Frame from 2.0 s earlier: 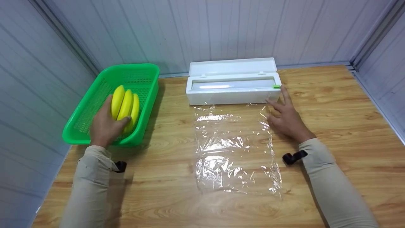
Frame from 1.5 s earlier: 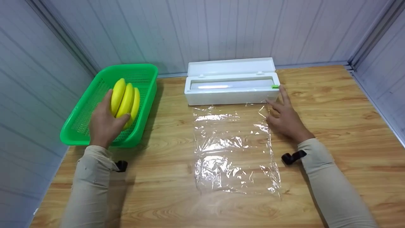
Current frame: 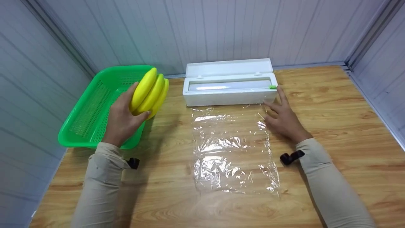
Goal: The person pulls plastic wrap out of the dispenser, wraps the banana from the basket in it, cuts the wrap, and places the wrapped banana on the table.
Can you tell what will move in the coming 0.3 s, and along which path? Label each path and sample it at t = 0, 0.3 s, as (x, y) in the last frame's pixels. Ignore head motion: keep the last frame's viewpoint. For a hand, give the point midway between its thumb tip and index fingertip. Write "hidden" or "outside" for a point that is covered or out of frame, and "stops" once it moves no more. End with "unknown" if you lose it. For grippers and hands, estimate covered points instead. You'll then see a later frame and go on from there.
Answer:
bunch of yellow bananas: (149, 94) (162, 97)
left hand: (142, 97) (154, 99)

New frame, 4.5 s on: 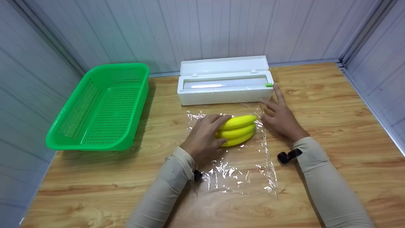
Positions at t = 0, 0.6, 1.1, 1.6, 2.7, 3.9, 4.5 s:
clear plastic wrap sheet: (230, 148) (230, 148) (230, 148) (230, 148) (229, 149) (229, 145) (229, 139)
left hand: (227, 127) (228, 129) (228, 128) (210, 128) (209, 191) (207, 180) (205, 168)
right hand: (260, 106) (259, 106) (262, 105) (257, 120) (253, 185) (258, 182) (261, 164)

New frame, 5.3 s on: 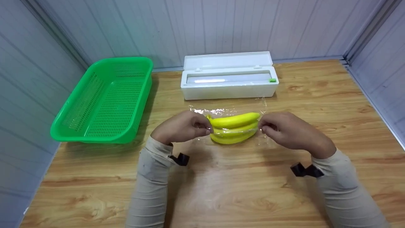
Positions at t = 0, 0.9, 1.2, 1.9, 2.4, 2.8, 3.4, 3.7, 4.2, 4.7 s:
left hand: (209, 132) (210, 115) (214, 114) (214, 110) (211, 109) (211, 110) (211, 106) (210, 106) (210, 110) (209, 113)
right hand: (258, 129) (257, 112) (256, 111) (256, 113) (255, 113) (257, 111) (259, 115) (259, 111) (258, 110) (256, 113)

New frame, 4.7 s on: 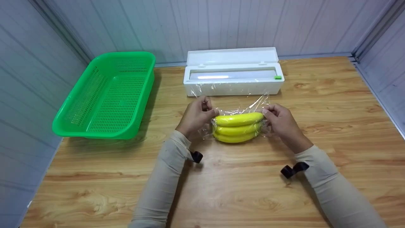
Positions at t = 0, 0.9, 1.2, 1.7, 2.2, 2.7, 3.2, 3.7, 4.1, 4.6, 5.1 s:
left hand: (212, 110) (221, 97) (245, 119) (246, 125) (244, 123) (246, 125) (252, 125) stops
right hand: (261, 111) (258, 113) (258, 112) (263, 108) (260, 124) (265, 120) (263, 120) (262, 125) (260, 129) (266, 139) (264, 135)

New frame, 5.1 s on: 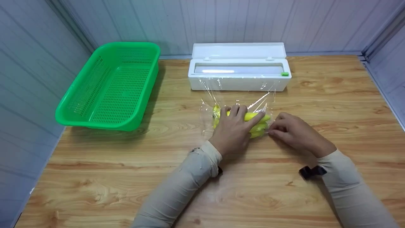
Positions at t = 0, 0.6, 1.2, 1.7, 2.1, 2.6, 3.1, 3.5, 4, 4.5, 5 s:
right hand: (267, 132) (268, 124) (265, 120) (264, 115) (264, 115) (266, 114) (273, 106) (284, 96) (288, 84) (286, 80) (285, 78)

